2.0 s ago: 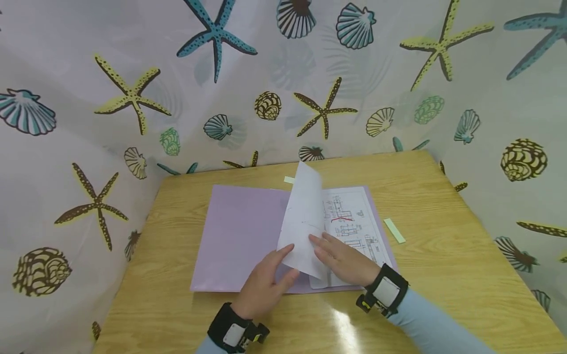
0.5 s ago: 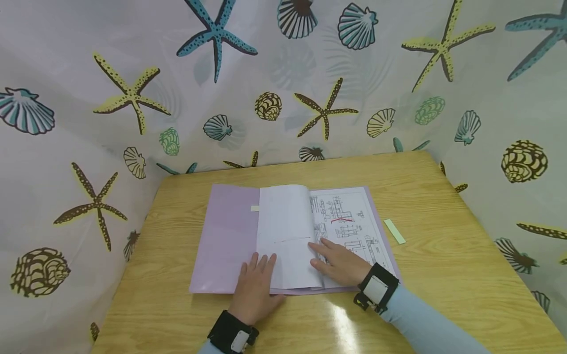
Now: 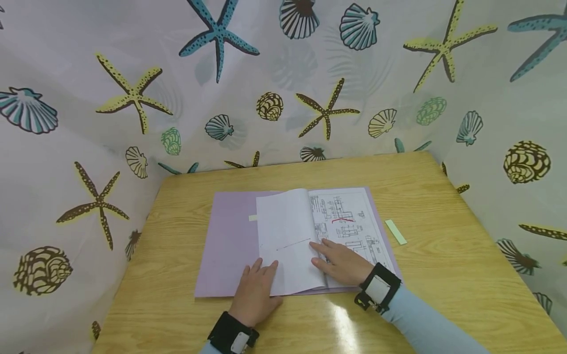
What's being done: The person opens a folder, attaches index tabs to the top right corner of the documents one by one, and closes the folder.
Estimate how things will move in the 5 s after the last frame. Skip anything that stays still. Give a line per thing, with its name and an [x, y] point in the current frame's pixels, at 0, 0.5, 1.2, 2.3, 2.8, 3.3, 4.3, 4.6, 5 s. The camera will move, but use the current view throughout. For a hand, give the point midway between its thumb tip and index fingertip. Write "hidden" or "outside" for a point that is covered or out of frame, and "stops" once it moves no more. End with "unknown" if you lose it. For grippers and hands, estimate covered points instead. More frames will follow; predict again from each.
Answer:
pale green index tab pad: [396, 232] [396, 232] [396, 232] [393, 230] [376, 224] [328, 249] [312, 268] stops
left hand: [283, 275] [281, 268] [276, 257] [278, 255] [280, 251] [300, 262] [309, 263] [311, 263] [310, 259]
right hand: [312, 248] [316, 245] [375, 222] [398, 239] [379, 229] [337, 253] [316, 263] stops

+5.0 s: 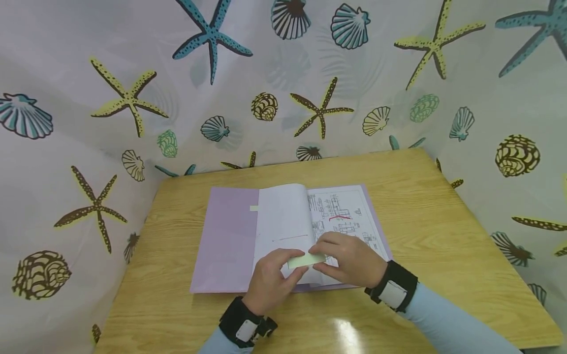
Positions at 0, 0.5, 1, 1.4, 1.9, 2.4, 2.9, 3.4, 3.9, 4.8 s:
pale green index tab pad: [307, 261] [305, 259] [297, 260] [298, 260] [293, 261] [293, 264] [292, 262] [292, 264] [298, 259] [326, 236]
left hand: [307, 256] [305, 255] [302, 256] [302, 256] [299, 255] [298, 257] [294, 255] [297, 256] [298, 260] [286, 261]
right hand: [312, 257] [312, 255] [308, 254] [306, 251] [305, 254] [306, 257] [306, 258] [304, 261] [305, 257] [333, 238]

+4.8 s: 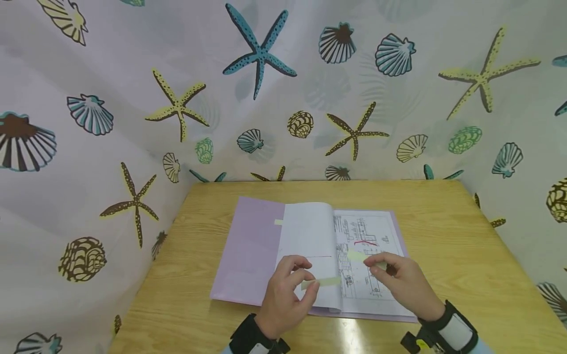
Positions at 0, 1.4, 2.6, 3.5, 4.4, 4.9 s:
pale green index tab pad: [358, 258] [428, 267] [432, 270] [432, 270] hidden hidden
pale green index tab: [323, 282] [321, 277] [333, 275] [368, 250] [395, 228] [391, 227]
left hand: [315, 278] [313, 274] [327, 274] [341, 279] [357, 303] [354, 302]
right hand: [364, 261] [429, 271] [337, 269] [369, 244] [390, 223] [385, 223]

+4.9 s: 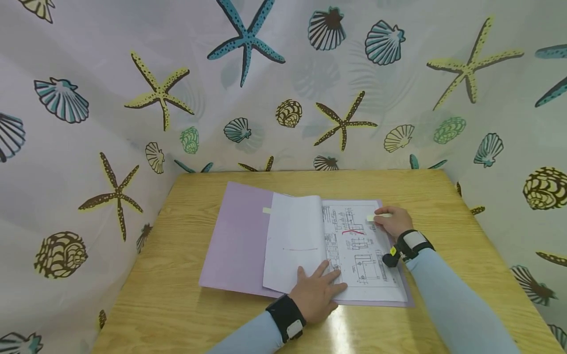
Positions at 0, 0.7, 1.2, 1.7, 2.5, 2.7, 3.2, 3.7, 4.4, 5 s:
right hand: [372, 214] [370, 215] [370, 215] [369, 215] [372, 215] [377, 214] [388, 198] [365, 220] stops

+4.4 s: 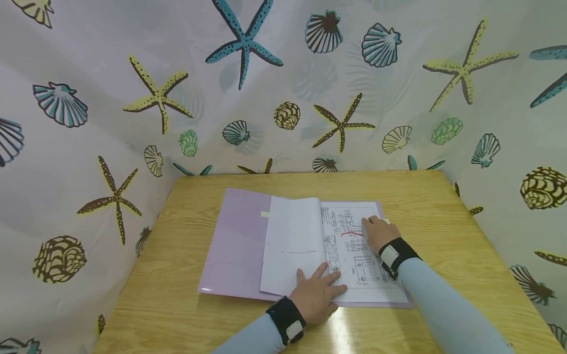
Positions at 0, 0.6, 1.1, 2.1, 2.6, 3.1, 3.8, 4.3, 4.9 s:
right hand: [363, 222] [364, 224] [363, 224] [363, 224] [368, 221] [368, 225] [369, 246] [370, 248] [369, 252]

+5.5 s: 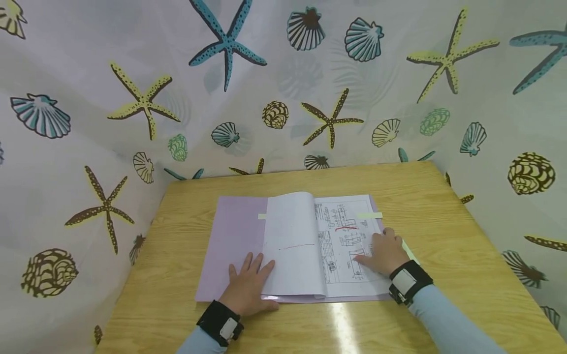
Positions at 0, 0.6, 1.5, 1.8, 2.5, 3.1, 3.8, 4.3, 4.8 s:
white document sheet: [354, 245] [356, 242] [340, 245] [327, 236] [295, 242] stops
pale green index tab: [369, 215] [371, 206] [338, 194] [322, 181] [263, 212] stops
right hand: [363, 246] [374, 229] [347, 233] [333, 238] [316, 247] [309, 252] [306, 254] [310, 249] [360, 233]

